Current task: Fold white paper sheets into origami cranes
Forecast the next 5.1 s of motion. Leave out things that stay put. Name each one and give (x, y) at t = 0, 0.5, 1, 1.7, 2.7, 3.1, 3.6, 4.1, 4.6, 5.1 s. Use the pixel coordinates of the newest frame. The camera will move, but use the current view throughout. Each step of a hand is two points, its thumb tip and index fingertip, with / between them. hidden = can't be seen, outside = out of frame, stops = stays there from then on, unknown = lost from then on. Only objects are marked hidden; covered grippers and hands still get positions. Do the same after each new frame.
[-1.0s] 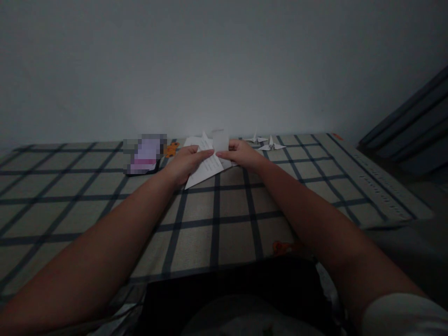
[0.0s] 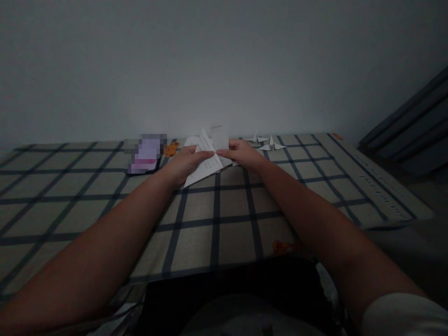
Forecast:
printed white paper sheet: (205, 162) (206, 162) (206, 162) (204, 160) (204, 161) (203, 159) (204, 159) (203, 155) stops
narrow white paper strip: (221, 140) (220, 140) (217, 138) (217, 137) (217, 135) (217, 133) (213, 132) (213, 132) (218, 131) (212, 131)

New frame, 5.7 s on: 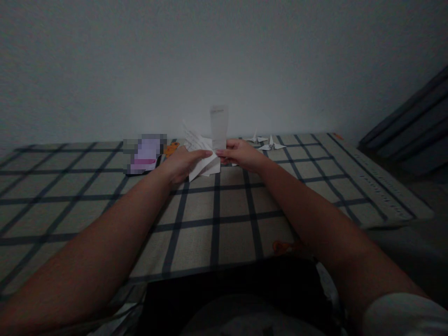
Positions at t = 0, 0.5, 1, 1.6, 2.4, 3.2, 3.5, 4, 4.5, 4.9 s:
printed white paper sheet: (199, 151) (201, 149) (201, 151) (201, 151) (200, 149) (197, 147) (198, 147) (198, 146) (201, 149) (211, 147)
narrow white paper strip: (219, 130) (212, 130) (212, 130) (212, 132) (211, 125) (228, 136) (231, 149) (233, 151) (234, 160) (234, 160)
left hand: (213, 155)/(213, 143) (212, 156)/(212, 146) (214, 159)/(213, 146) (212, 159)/(213, 147) (212, 154)/(213, 143) (210, 147)/(206, 141) (208, 145)/(204, 143) (208, 145)/(205, 144) (209, 145)/(208, 145) (208, 142)/(209, 142)
right hand: (215, 153)/(219, 155) (215, 156)/(217, 157) (215, 156)/(218, 156) (214, 156)/(217, 158) (214, 154)/(218, 156) (233, 139)/(238, 150) (231, 155)/(236, 159) (235, 159)/(243, 159) (215, 151)/(219, 158) (214, 147)/(218, 151)

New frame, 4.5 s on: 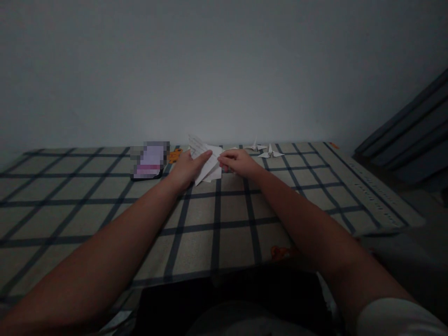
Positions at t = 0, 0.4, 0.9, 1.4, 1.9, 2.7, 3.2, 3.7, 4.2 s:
printed white paper sheet: (204, 158) (213, 156) (212, 152) (209, 146) (210, 149) (214, 148) (215, 154) (214, 156) (216, 159)
left hand: (212, 154)/(211, 153) (211, 151)/(212, 151) (209, 150)/(213, 152) (198, 147)/(202, 142) (203, 152)/(207, 146) (212, 155)/(212, 142) (214, 155)/(212, 155) (217, 158)/(215, 156) (216, 159)/(215, 156)
right hand: (217, 159)/(220, 166) (216, 156)/(220, 159) (218, 155)/(225, 159) (229, 155)/(227, 142) (218, 166)/(218, 160) (225, 146)/(225, 147) (220, 150)/(223, 142) (218, 152)/(225, 157) (221, 150)/(224, 158)

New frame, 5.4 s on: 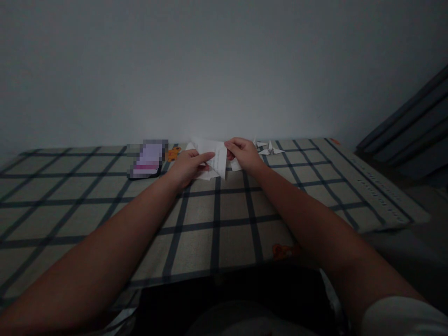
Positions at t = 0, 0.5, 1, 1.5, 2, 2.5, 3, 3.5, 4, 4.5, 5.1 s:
left hand: (215, 155)/(210, 158) (213, 152)/(209, 157) (210, 149)/(206, 155) (206, 143)/(202, 151) (199, 141)/(195, 143) (193, 138)/(192, 139) (185, 133)/(189, 141) unknown
right hand: (224, 142)/(227, 151) (229, 137)/(232, 146) (225, 139)/(229, 149) (226, 140)/(229, 150) (224, 142)/(227, 151) (225, 143)/(225, 150) (227, 140)/(229, 150) (228, 136)/(229, 148) (216, 151)/(228, 164) (221, 151)/(231, 162) (222, 147)/(233, 160)

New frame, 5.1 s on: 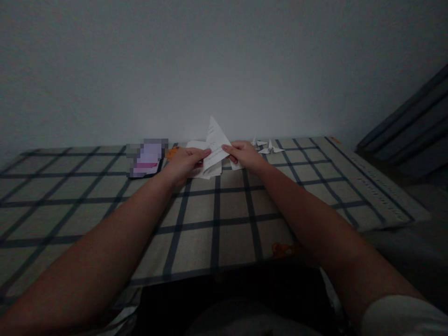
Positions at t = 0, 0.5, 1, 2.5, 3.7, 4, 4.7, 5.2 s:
printed white paper sheet: (216, 146) (219, 141) (222, 138) (216, 147) (207, 151) (206, 142) (206, 150) (206, 152)
left hand: (212, 152)/(211, 159) (213, 154)/(212, 161) (213, 156)/(211, 163) (209, 152)/(209, 156) (218, 159)/(217, 154) (198, 141)/(202, 140) (203, 147)/(205, 141) (207, 153)/(206, 148)
right hand: (222, 146)/(232, 159) (225, 143)/(233, 155) (227, 139)/(234, 152) (222, 145)/(232, 158) (215, 149)/(222, 158) (227, 143)/(232, 149) (228, 155)/(217, 149) (219, 149)/(219, 153)

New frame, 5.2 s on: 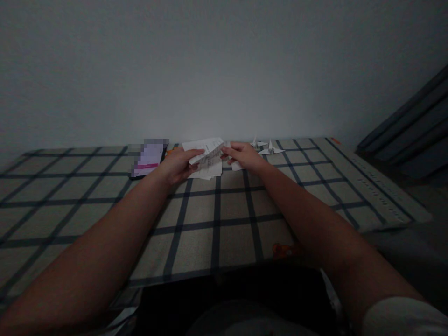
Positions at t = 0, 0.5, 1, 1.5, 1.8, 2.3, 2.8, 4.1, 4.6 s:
printed white paper sheet: (206, 153) (209, 153) (216, 153) (218, 157) (216, 164) stops
left hand: (207, 153)/(207, 149) (212, 158)/(213, 155) (215, 157)/(215, 156) (216, 157)/(216, 160) (218, 160)/(216, 162) (219, 163)/(215, 168) (219, 164)/(217, 168) (217, 161)/(215, 164) (217, 158)/(215, 162)
right hand: (220, 149)/(219, 154) (222, 149)/(227, 149) (223, 147)/(228, 136) (224, 144)/(225, 152) (220, 148)/(223, 155) (221, 147)/(224, 154) stops

